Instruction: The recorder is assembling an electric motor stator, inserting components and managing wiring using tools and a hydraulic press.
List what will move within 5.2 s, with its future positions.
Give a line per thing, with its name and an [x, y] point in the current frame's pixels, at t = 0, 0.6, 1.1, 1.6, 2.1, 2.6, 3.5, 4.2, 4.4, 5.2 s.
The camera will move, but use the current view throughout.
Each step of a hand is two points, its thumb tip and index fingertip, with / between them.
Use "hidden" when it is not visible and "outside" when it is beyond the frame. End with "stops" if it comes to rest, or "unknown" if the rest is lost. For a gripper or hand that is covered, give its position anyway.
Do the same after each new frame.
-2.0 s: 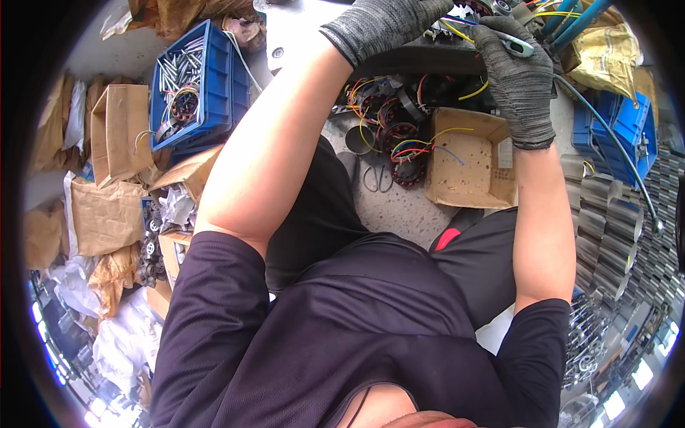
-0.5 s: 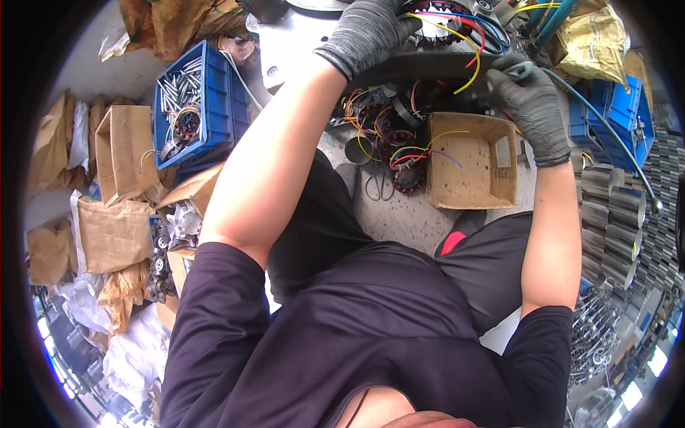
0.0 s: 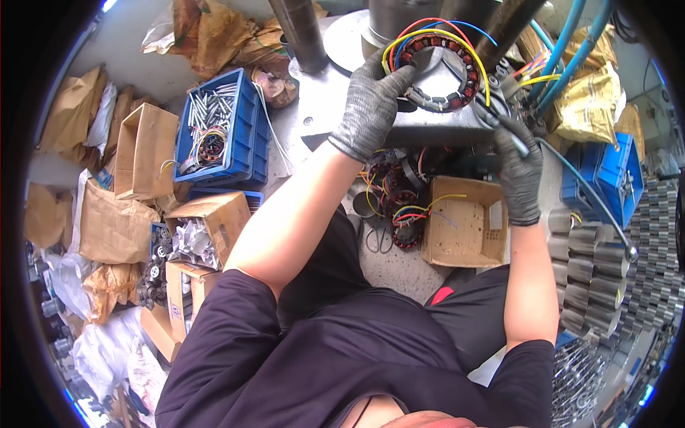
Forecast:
stator ring with colored wires: [437, 73] [424, 83] [421, 66] [436, 88] [468, 115] [465, 114] [502, 145] [488, 140] [497, 144] [503, 145]
pale-handled knife: [512, 137] [513, 142] [393, 153] hidden hidden hidden hidden hidden hidden hidden
left hand: [412, 71]/[408, 53] [406, 61]/[405, 50] [380, 48]/[381, 30] [413, 67]/[406, 51] [448, 96]/[447, 78] [446, 112]/[440, 78] [462, 136]/[466, 122] [463, 132]/[460, 99] [485, 157]/[479, 117] [470, 162]/[483, 123]
right hand: [496, 135]/[498, 124] [490, 132]/[495, 121] [390, 144]/[376, 129] [482, 108]/[488, 99] [507, 108]/[511, 92] [511, 136]/[519, 126] [546, 150]/[524, 135] [495, 167]/[507, 136] [499, 177]/[511, 144] [518, 192]/[519, 158]

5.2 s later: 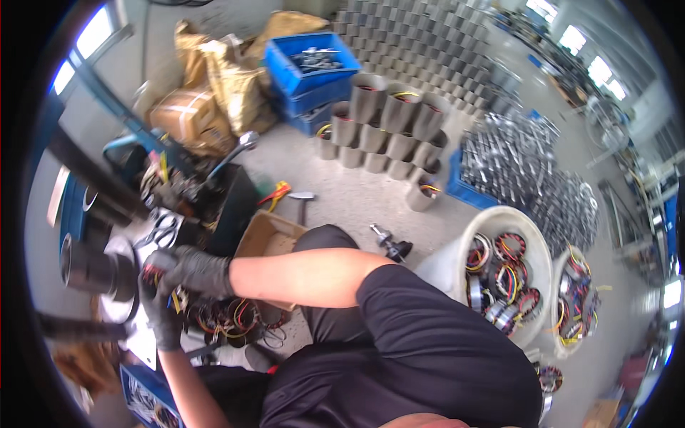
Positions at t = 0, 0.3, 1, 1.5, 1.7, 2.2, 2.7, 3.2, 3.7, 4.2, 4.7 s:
stator ring with colored wires: [156, 272] [153, 268] [165, 271] [168, 278] [161, 280] [114, 255] [58, 247] [61, 253] [67, 251] [60, 253] [60, 251]
left hand: [176, 287]/[157, 263] [155, 275]/[151, 259] [186, 294]/[157, 263] [183, 302]/[166, 278] [183, 296]/[164, 278] [134, 285]/[110, 272] [57, 250]/[58, 255] [69, 260]/[64, 266] [76, 264]/[66, 253] [59, 265]/[54, 255] [56, 232]/[59, 228]
right hand: [162, 295]/[152, 277] [156, 297]/[145, 273] [155, 250]/[153, 254] [153, 248]/[154, 264] [153, 244]/[151, 262] [158, 236]/[158, 258] [161, 231]/[161, 248] [158, 248]/[158, 257] [155, 265]/[159, 274] [152, 282]/[156, 288] [154, 284]/[158, 290]

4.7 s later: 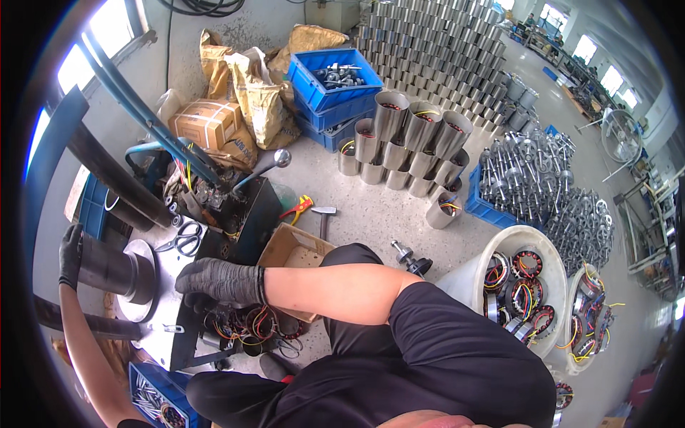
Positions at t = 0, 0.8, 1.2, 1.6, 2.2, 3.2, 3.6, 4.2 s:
black-handled scissors: [182, 240] [182, 240] [182, 240] [175, 245] [166, 274] [170, 287] stops
left hand: [76, 227]/[79, 224] [87, 234]/[84, 234] [78, 246]/[71, 238] [209, 236]/[193, 221] [186, 289]/[180, 280] outside outside [239, 371]/[234, 370]
right hand: [180, 288]/[183, 294] [188, 253]/[189, 257] [187, 199]/[185, 209] [222, 170]/[215, 179] [207, 194]/[200, 203] [269, 219]/[267, 219] [276, 225]/[276, 223] [271, 245]/[274, 245]

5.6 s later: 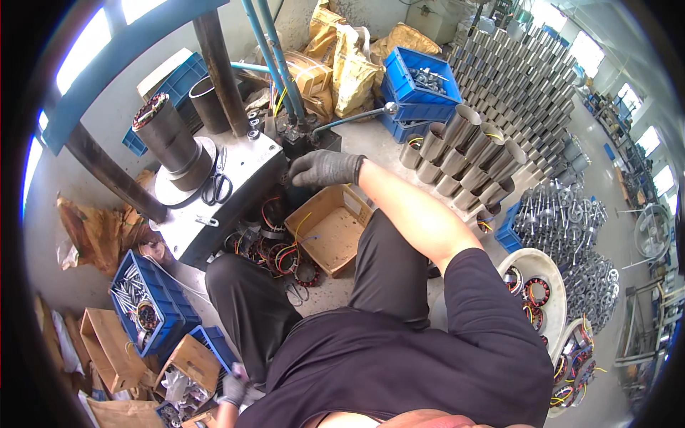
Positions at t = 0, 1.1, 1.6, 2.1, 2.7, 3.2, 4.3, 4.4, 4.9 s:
shiny steel cylinder sleeve: hidden [301, 178] [321, 198] [349, 230] [314, 243] [314, 243] [326, 199] [326, 197] [339, 231]
whitish wrapping paper: [239, 372] [299, 177] [318, 198] [346, 231] [314, 242] [314, 242] [335, 198] [338, 199] [305, 205]
left hand: [254, 376]/[247, 365] [282, 202]/[292, 175] [290, 185]/[284, 186] [291, 186]/[286, 180] [316, 217]/[301, 185] [304, 197]/[297, 173] [323, 216]/[310, 193] [320, 208]/[313, 191] [302, 180]/[301, 176]
right hand: [300, 183]/[298, 179] [317, 162]/[312, 165] [333, 174]/[333, 176] [347, 224]/[353, 211] [314, 186]/[310, 182] [321, 170]/[319, 175] [359, 179]/[369, 175] [362, 178]/[370, 176] [357, 211]/[357, 205]

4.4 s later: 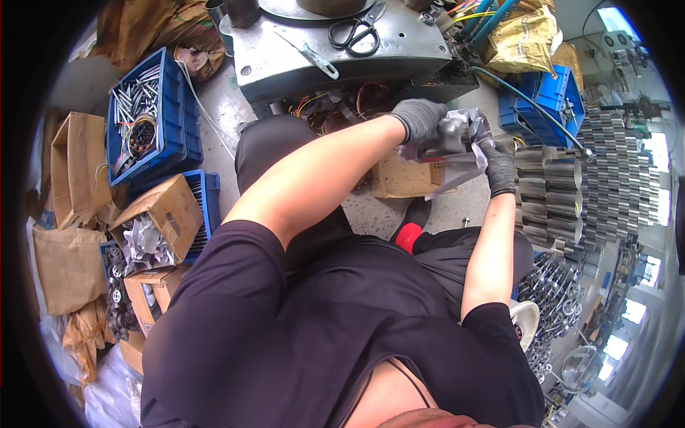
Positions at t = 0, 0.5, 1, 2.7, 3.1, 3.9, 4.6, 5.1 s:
shiny steel cylinder sleeve: [454, 137] [423, 167] [404, 166] [365, 173] [385, 160] [477, 127] [525, 134] [468, 130]
whitish wrapping paper: [460, 148] [438, 132] [469, 138] [126, 274] [133, 237] [131, 241] [137, 245] [137, 245]
left hand: [438, 141]/[438, 117] [438, 99]/[437, 93] [461, 116]/[465, 103] [173, 187]/[173, 176] [163, 223]/[159, 203] [148, 235]/[151, 219] [375, 5]/[452, 71] [450, 34]/[508, 82]
right hand: [479, 141]/[482, 143] [445, 158]/[447, 152] [444, 140]/[454, 116] [447, 165]/[453, 166] [397, 170]/[398, 170] [503, 150]/[504, 150] [517, 162]/[513, 149] [503, 144]/[497, 131]

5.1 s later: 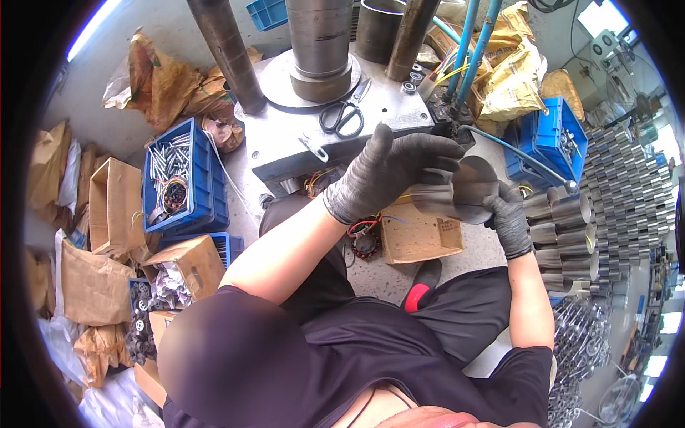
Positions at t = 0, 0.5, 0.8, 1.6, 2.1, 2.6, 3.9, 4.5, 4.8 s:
shiny steel cylinder sleeve: [458, 190] [446, 177] [382, 108] outside outside outside outside stops
press lever with ball knob: [522, 153] [522, 153] [516, 150] [514, 110] [516, 115] [515, 139] [497, 166] stops
left hand: [378, 119]/[457, 142] [426, 219]/[421, 196] [396, 157]/[369, 90] [309, 6]/outside outside outside [322, 77]/[293, 61] stops
right hand: [487, 198]/[482, 187] [510, 187]/[517, 167] [558, 165]/[559, 156] [545, 66]/[555, 66] [551, 90]/[554, 90] [557, 145]/[557, 139] [521, 218]/[526, 224] [526, 218]/[521, 211] [527, 218]/[523, 214]

